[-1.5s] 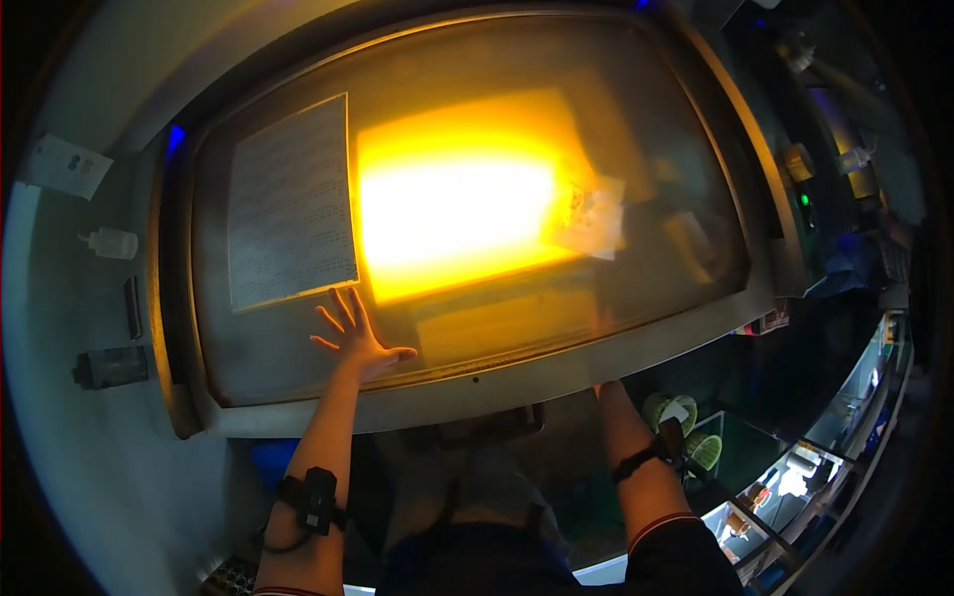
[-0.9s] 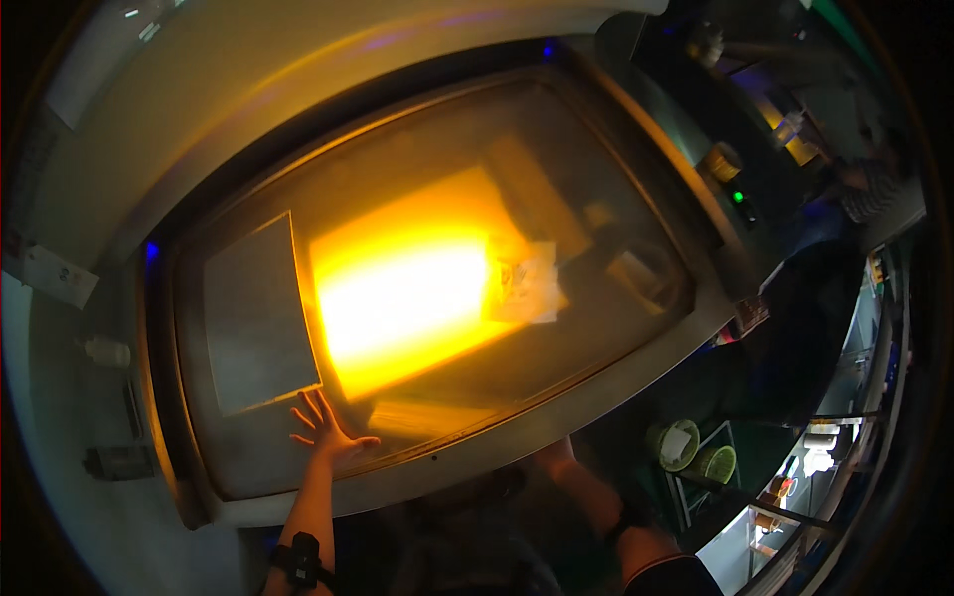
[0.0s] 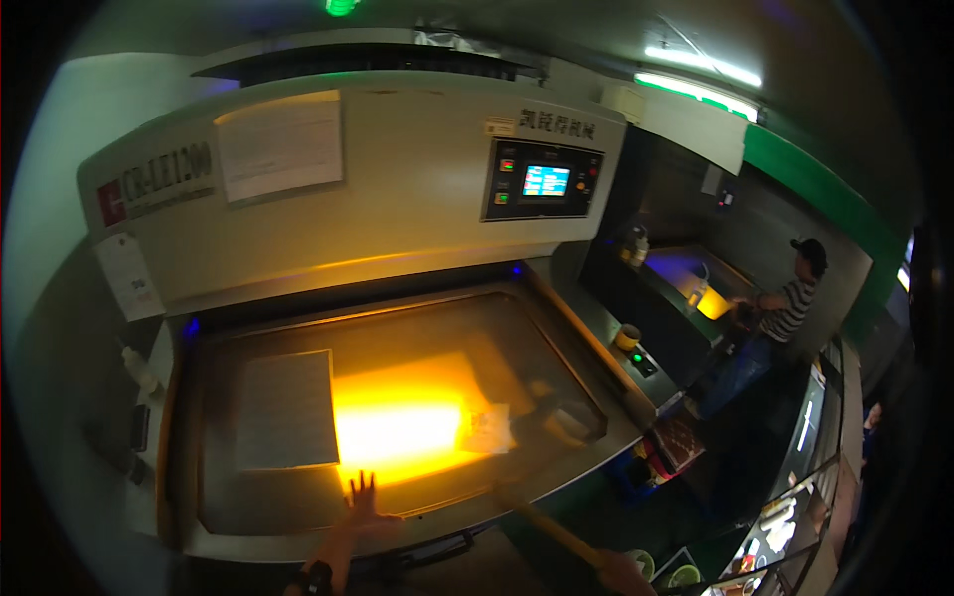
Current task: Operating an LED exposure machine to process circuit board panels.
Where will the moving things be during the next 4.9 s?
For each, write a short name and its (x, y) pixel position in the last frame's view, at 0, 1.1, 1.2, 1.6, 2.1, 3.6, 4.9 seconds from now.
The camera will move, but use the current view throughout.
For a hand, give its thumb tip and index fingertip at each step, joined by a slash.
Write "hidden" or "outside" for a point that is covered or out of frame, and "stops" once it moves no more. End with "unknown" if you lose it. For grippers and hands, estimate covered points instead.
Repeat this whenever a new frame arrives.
yellow squeegee with dark edge: (555, 532) (293, 389) (290, 375) (289, 383) (311, 529) (315, 482) (399, 497)
left hand: (404, 531)/(383, 477) (253, 395)/(258, 377) (247, 383)/(256, 366) (241, 391)/(252, 370) (259, 545)/(273, 520) (280, 499)/(284, 483) (361, 538)/(359, 515)
right hand: (600, 560)/(598, 557) (329, 389)/(316, 372) (323, 372)/(311, 357) (317, 380)/(306, 365) (357, 531)/(343, 512) (374, 475)/(356, 463) (540, 397)/(545, 385)

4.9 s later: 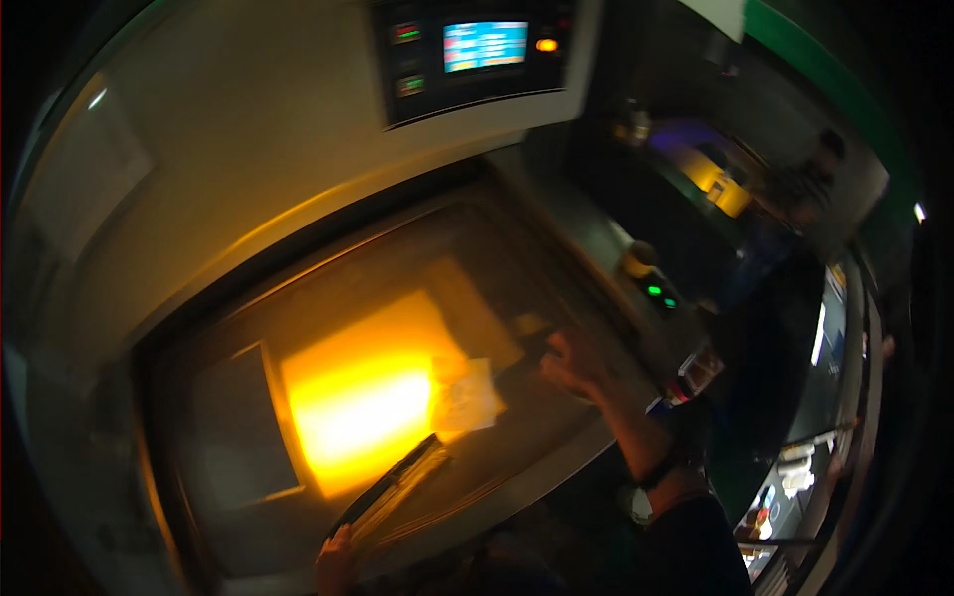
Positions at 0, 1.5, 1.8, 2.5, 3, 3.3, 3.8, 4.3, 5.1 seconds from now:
yellow squeegee with dark edge: (391, 492) (302, 481) (297, 489) (373, 500) (344, 520) stops
green circuit board panel: hidden hidden hidden (223, 464) (223, 464) (223, 464) (223, 464) (223, 464) (256, 471)
upper exposure frame lid with black handle: hidden hidden (326, 335) (326, 335) (326, 335) (344, 373) (334, 401) (326, 377) (311, 308)
left hand: (357, 551)/(350, 526) (263, 501)/(263, 481) (276, 516)/(271, 492) (346, 540)/(343, 511) (348, 513)/(368, 507) (361, 546)/(381, 553) (339, 590)/outside outside (251, 515)/(238, 493)
right hand: (545, 361)/(553, 337) (339, 485)/(314, 466) (342, 490)/(316, 471) outside outside outside outside outside (329, 539)/(332, 514)

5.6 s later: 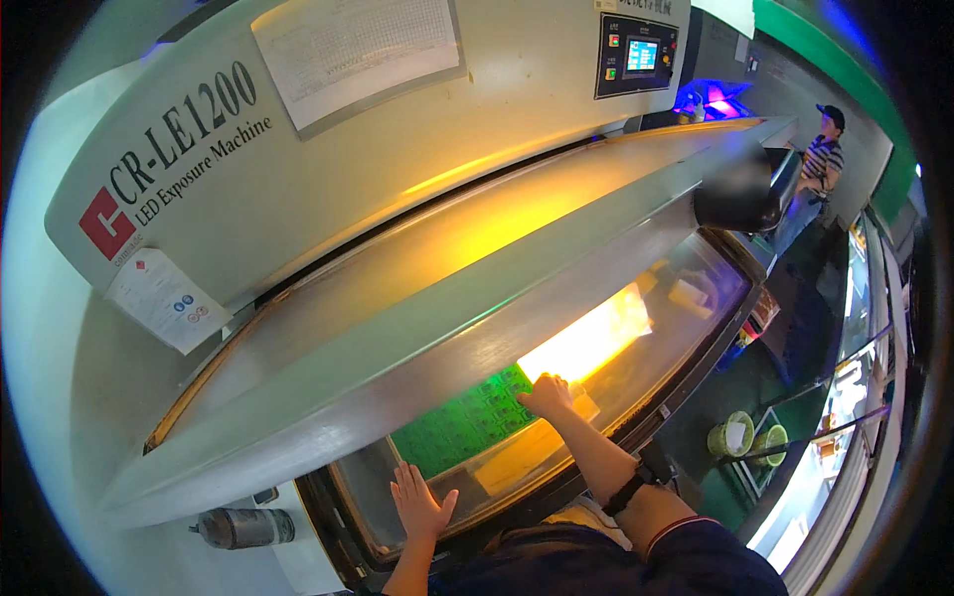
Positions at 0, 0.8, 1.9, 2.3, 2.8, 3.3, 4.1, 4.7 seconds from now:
green circuit board panel: (465, 420) (625, 444) hidden hidden hidden outside hidden hidden
green striped circuit board panel: hidden hidden hidden hidden outside (575, 388) (462, 355) (461, 368)
upper exposure frame lid with black handle: (455, 268) (455, 268) (455, 268) (455, 268) (455, 268) (455, 268) (455, 268) (494, 236)
left hand: (456, 490)/(411, 468) (441, 480)/(424, 449) outside outside (724, 558)/(722, 544) (469, 426)/(483, 421) (473, 462)/(456, 434) (484, 463)/(460, 436)
right hand: (518, 397)/(539, 386) (620, 514)/(608, 513) outside outside outside outside (677, 532)/(674, 532) (726, 213)/(752, 182)

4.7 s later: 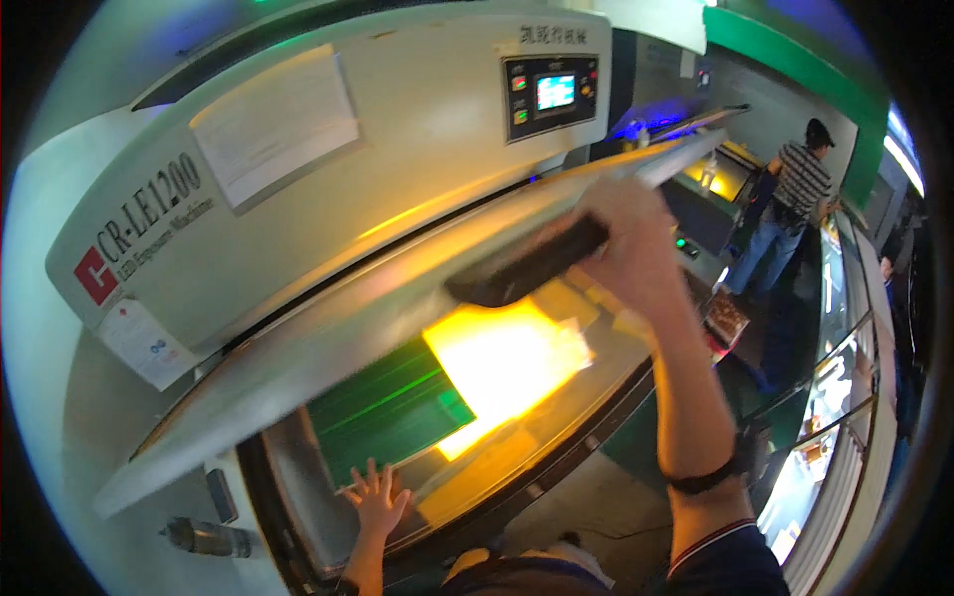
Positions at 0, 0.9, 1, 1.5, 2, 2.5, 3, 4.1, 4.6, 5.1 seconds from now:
yellow squeegee with dark edge: (477, 474) (477, 474) (477, 474) (477, 474) (477, 474) (477, 474) (487, 480) (517, 516) (390, 447) (331, 345)
green striped circuit board panel: (388, 410) (372, 391) stops
upper exposure frame lid with black handle: (410, 291) (474, 363) (474, 361) (453, 391) stops
left hand: (413, 496)/(392, 471) outside outside outside (494, 586)/(489, 585) (465, 549)/(437, 533) (504, 536)/(483, 525) (457, 572)/(457, 543) (347, 484)/(352, 454) (291, 379)/(294, 353)
right hand: (565, 249)/(585, 212) (586, 501)/(587, 487) (587, 500)/(589, 483) (622, 533)/(621, 533) (615, 556)/(616, 559) (575, 560)/(575, 550) (646, 520)/(643, 516) (589, 478)/(565, 470) (461, 432)/(431, 416) (381, 328)/(356, 320)

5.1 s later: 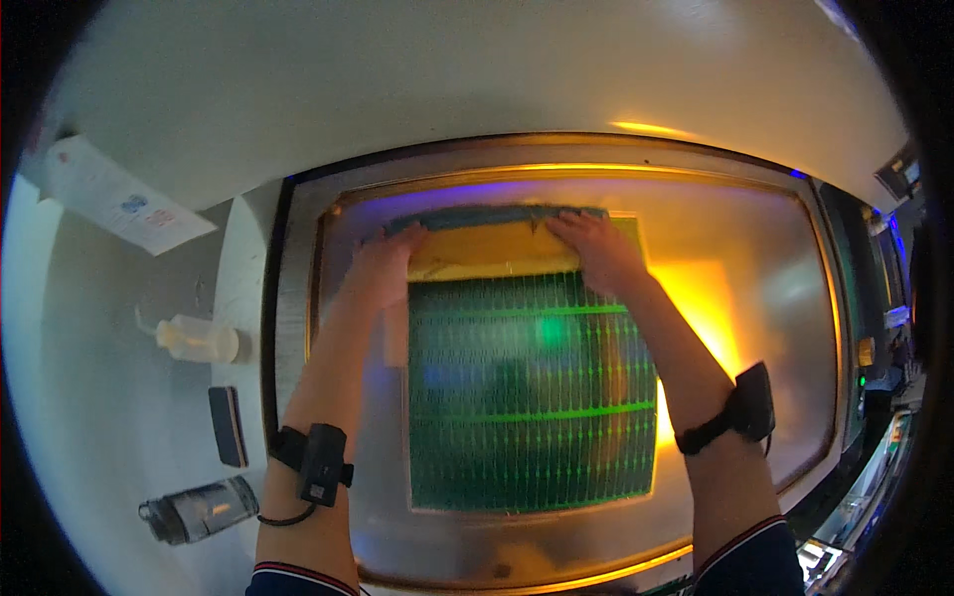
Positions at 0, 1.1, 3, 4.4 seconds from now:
yellow squeegee with dark edge: (492, 244) (593, 580) (656, 533) (554, 242)
left hand: (397, 271)/(418, 227) (496, 593)/(519, 559) (561, 583)/(570, 549) (456, 276)/(480, 229)
right hand: (585, 257)/(552, 221) (653, 560)/(641, 546) (837, 386)/(848, 376) (625, 254)/(613, 224)

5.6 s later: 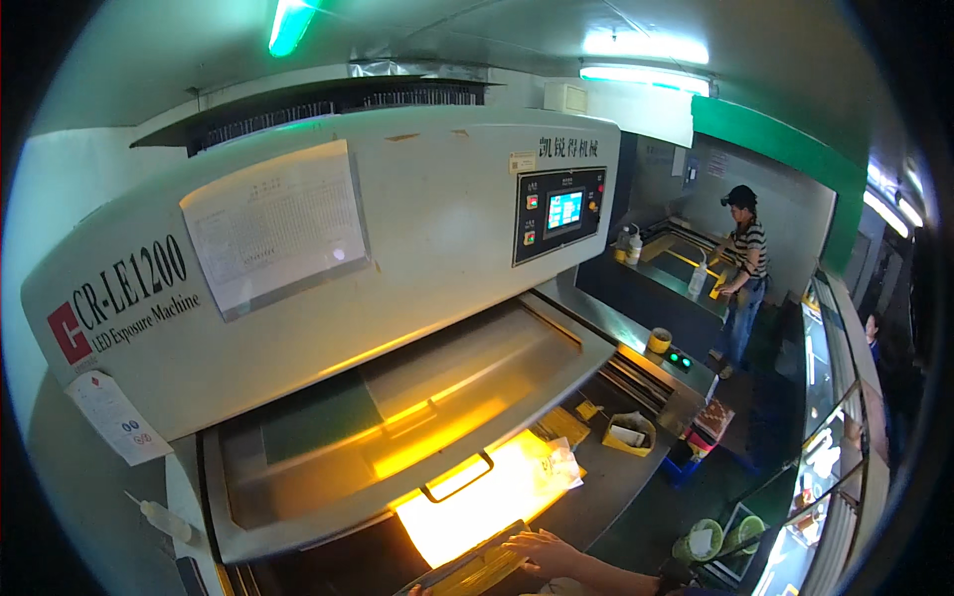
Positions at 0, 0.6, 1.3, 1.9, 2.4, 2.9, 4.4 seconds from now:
yellow squeegee with dark edge: (474, 566) (479, 581) hidden hidden (484, 586) (484, 586) hidden
white circuit board panel: hidden (333, 499) (333, 499) (333, 499) (333, 499) (333, 499) (556, 575)
lower exposure frame lid with black handle: hidden (423, 459) (478, 477) (527, 435) (550, 401) (424, 507) (424, 507)
left hand: outside/(428, 592) outside outside outside/(513, 554) (442, 535)/(485, 473) (497, 530)/(524, 524) (368, 593)/(357, 579)
right hand: (522, 568)/(503, 553) outside (658, 591)/(653, 589) outside (659, 595)/outside (539, 572)/(543, 579) outside

